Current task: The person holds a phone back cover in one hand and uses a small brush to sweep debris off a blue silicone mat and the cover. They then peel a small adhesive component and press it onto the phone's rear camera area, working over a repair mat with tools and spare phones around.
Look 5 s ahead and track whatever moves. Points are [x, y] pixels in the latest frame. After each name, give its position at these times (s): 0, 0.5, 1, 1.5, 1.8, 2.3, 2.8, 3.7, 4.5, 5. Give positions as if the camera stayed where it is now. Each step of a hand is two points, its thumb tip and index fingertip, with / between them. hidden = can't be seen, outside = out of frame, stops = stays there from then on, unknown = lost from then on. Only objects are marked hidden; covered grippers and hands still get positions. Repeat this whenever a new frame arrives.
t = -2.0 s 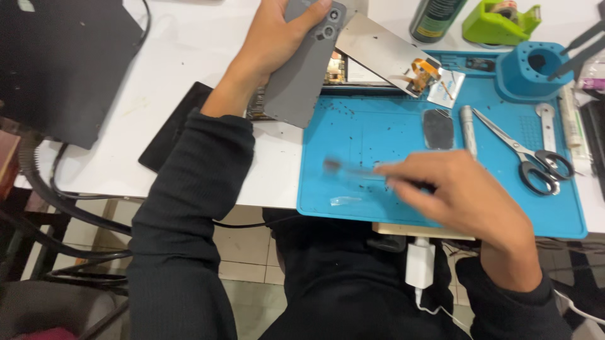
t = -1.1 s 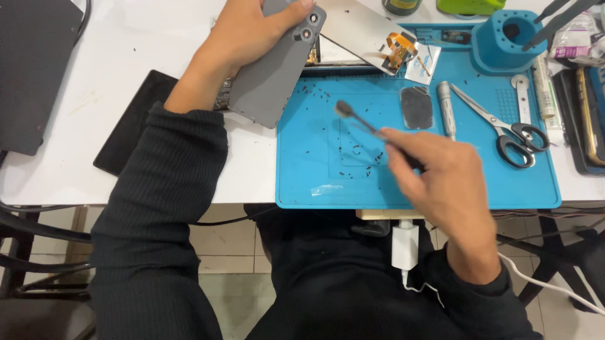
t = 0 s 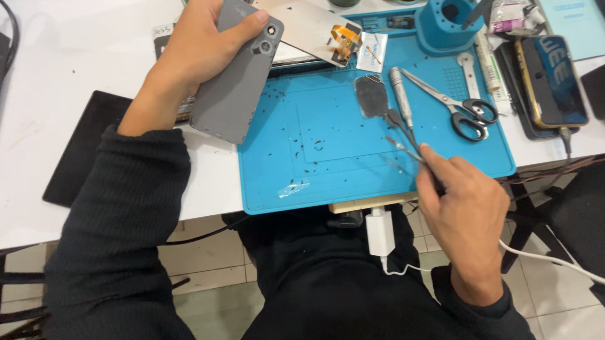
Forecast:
small black brush: [423, 157] [399, 165] [365, 174] [376, 146] [372, 125] [373, 118] [345, 129] [319, 126] [325, 201] [317, 197]
thin metal pry tool: [420, 161] [397, 167] [365, 184] [377, 163] [382, 141] [384, 126] [359, 135] [359, 126] [334, 212] [324, 203]
left hand: [261, 19]/[253, 25] [265, 21]/[260, 35] [267, 18]/[260, 35] [265, 21]/[259, 34] [263, 17]/[256, 32] [263, 16]/[257, 28] [264, 15]/[257, 28] [244, 7]/[242, 19] [247, 16]/[246, 30] [244, 9]/[241, 21]
right hand: [421, 166]/[422, 144] [404, 176]/[399, 152] [371, 191]/[364, 166] [381, 168]/[374, 144] [387, 143]/[378, 123] [379, 125]/[373, 105] [362, 139]/[349, 119] [363, 128]/[351, 113] [351, 219]/[335, 195] [336, 213]/[326, 187]

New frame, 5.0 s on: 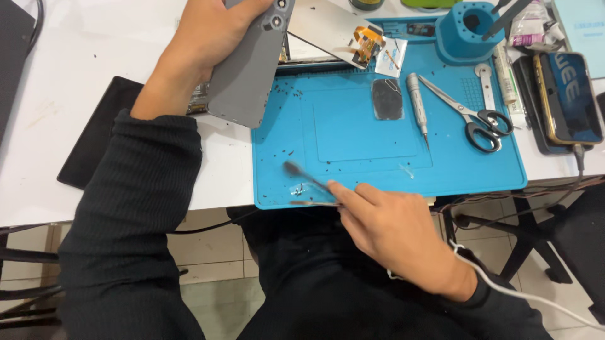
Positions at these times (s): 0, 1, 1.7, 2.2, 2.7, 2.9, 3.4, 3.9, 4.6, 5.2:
gray phone back cover: [249, 59] [253, 62] [253, 62] [254, 65] [255, 67] [253, 64] [254, 65] [253, 62] [231, 53] [227, 54]
small black brush: [335, 194] [454, 79] [465, 92] stops
thin metal pry tool: [333, 204] [448, 102] [396, 115] [396, 156] [416, 139] [421, 144] [385, 161] [362, 141] [277, 133] [273, 169]
black pry card with yellow icons: [387, 99] [387, 99] [398, 99] [404, 148] [412, 149] [421, 151] [401, 156] [378, 144] [293, 119] hidden
left hand: outside/[262, 11] [273, 0]/[265, 8] [276, 2]/[269, 13] [277, 6]/[271, 19] [280, 6]/[272, 17] [278, 2]/[270, 12] [277, 4]/[268, 16] [275, 2]/[265, 12] outside/[234, 2] outside/[228, 1]
right hand: [345, 215]/[336, 188] [453, 87]/[457, 77] [404, 114]/[413, 105] [415, 159]/[406, 145] [422, 145]/[417, 139] [432, 149]/[426, 137] [399, 163]/[398, 153] [375, 146]/[376, 140] [305, 131]/[286, 118] [308, 153]/[289, 148]

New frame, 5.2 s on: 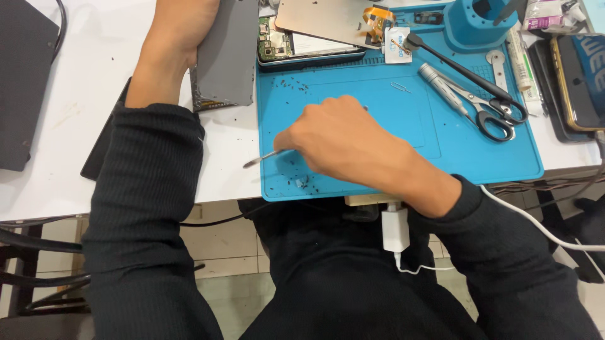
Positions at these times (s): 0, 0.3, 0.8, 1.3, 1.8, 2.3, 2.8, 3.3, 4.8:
gray phone back cover: [228, 45] [229, 49] [229, 52] [232, 46] [260, 59] [257, 58] [257, 60] [257, 62] [265, 67]
thin metal pry tool: [272, 154] [272, 179] [270, 198] [269, 204] [318, 151] [282, 149] [287, 189] [273, 160] [413, 127]
black pry card with yellow icons: hidden hidden hidden hidden [328, 166] [292, 161] [300, 199] hidden [422, 141]
left hand: outside outside outside/[232, 2] outside [282, 0]/[277, 6] outside/[272, 10] unknown
right hand: [305, 138]/[288, 133] [304, 176]/[304, 171] [306, 196]/[301, 187] [305, 192]/[288, 190] [328, 160]/[321, 153] [293, 162]/[290, 154] [295, 192]/[286, 186] [291, 157]/[297, 154] [421, 136]/[424, 116]

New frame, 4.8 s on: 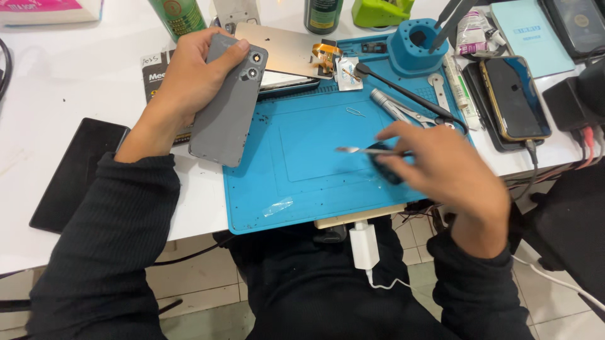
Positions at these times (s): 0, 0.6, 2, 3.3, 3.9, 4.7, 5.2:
gray phone back cover: [228, 102] [230, 103] [227, 100] [224, 97] [227, 94] [244, 107] [243, 109]
thin metal pry tool: [376, 151] [403, 108] [389, 60] [508, 96] [546, 125] [386, 100] [349, 102]
black pry card with yellow icons: [386, 162] [384, 125] [356, 113] stops
left hand: [245, 45]/[244, 55] [248, 46]/[248, 54] [246, 46]/[245, 56] [244, 42]/[241, 49] [246, 38]/[243, 45] [267, 57]/[263, 68] [267, 58]/[263, 67]
right hand: [384, 159]/[385, 140] [390, 113]/[391, 104] [388, 67]/[394, 63] [504, 103]/[510, 109] [530, 142]/[548, 138] [383, 113]/[381, 97] [366, 97]/[366, 92]

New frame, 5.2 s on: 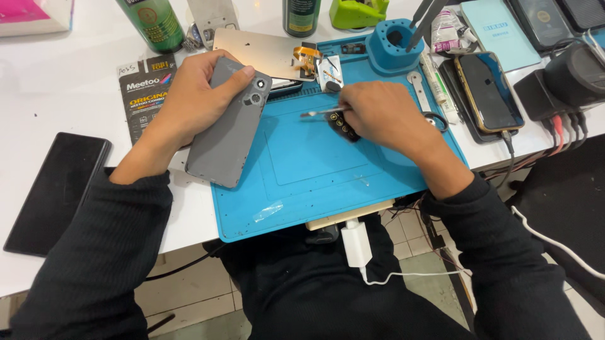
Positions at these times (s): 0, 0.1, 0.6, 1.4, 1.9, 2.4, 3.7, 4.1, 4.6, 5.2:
gray phone back cover: [229, 124] [228, 124] [228, 122] [229, 124] [228, 124] [227, 124] [213, 100] [215, 96] [219, 100] [219, 99]
thin metal pry tool: [335, 110] [361, 91] [373, 80] [334, 112] [415, 91] [491, 158] [339, 143] [338, 148] [357, 159] [302, 208]
black pry card with yellow icons: [344, 126] [345, 124] [345, 124] [342, 127] [337, 137] [337, 137] [337, 135] [341, 131] [358, 167] [299, 187]
left hand: [251, 72]/[247, 81] [250, 70]/[247, 81] [250, 70]/[245, 82] [251, 72]/[246, 84] [249, 72]/[246, 83] [249, 74]/[245, 82] [212, 36]/[215, 44] [207, 34]/[211, 46] [216, 42]/[218, 54] [214, 42]/[219, 50]
right hand: [351, 106]/[350, 100] [362, 88]/[365, 81] [373, 92]/[375, 82] [345, 116]/[348, 109] [408, 100]/[416, 96] [489, 167]/[497, 161] [330, 155]/[354, 135] [346, 152]/[352, 132] [365, 168]/[365, 155] [314, 192]/[319, 186]

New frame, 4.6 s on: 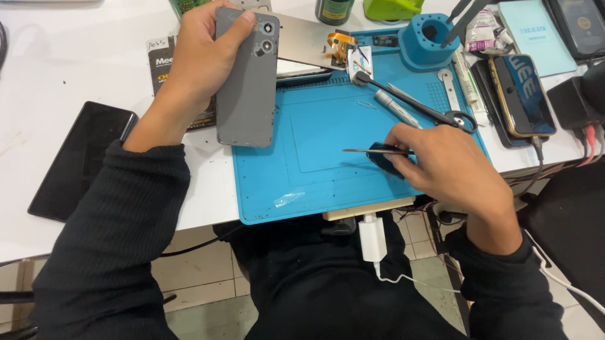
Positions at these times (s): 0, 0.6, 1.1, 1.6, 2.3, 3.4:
gray phone back cover: [247, 78] [246, 78] [250, 79] [247, 76] [233, 70] [211, 63]
thin metal pry tool: [383, 151] [322, 197] [333, 173] [326, 167] [248, 216] [264, 115]
black pry card with yellow icons: [385, 160] [322, 175] hidden hidden hidden hidden
left hand: [250, 17]/[250, 31] [249, 17]/[251, 26] [252, 24]/[247, 32] [246, 18]/[240, 31] [227, 6]/[228, 25] outside/[206, 12]
right hand: [391, 161]/[391, 148] [337, 182]/[343, 176] [353, 168]/[359, 166] [350, 170]/[354, 160] [277, 202]/[281, 196] [274, 119]/[273, 113]

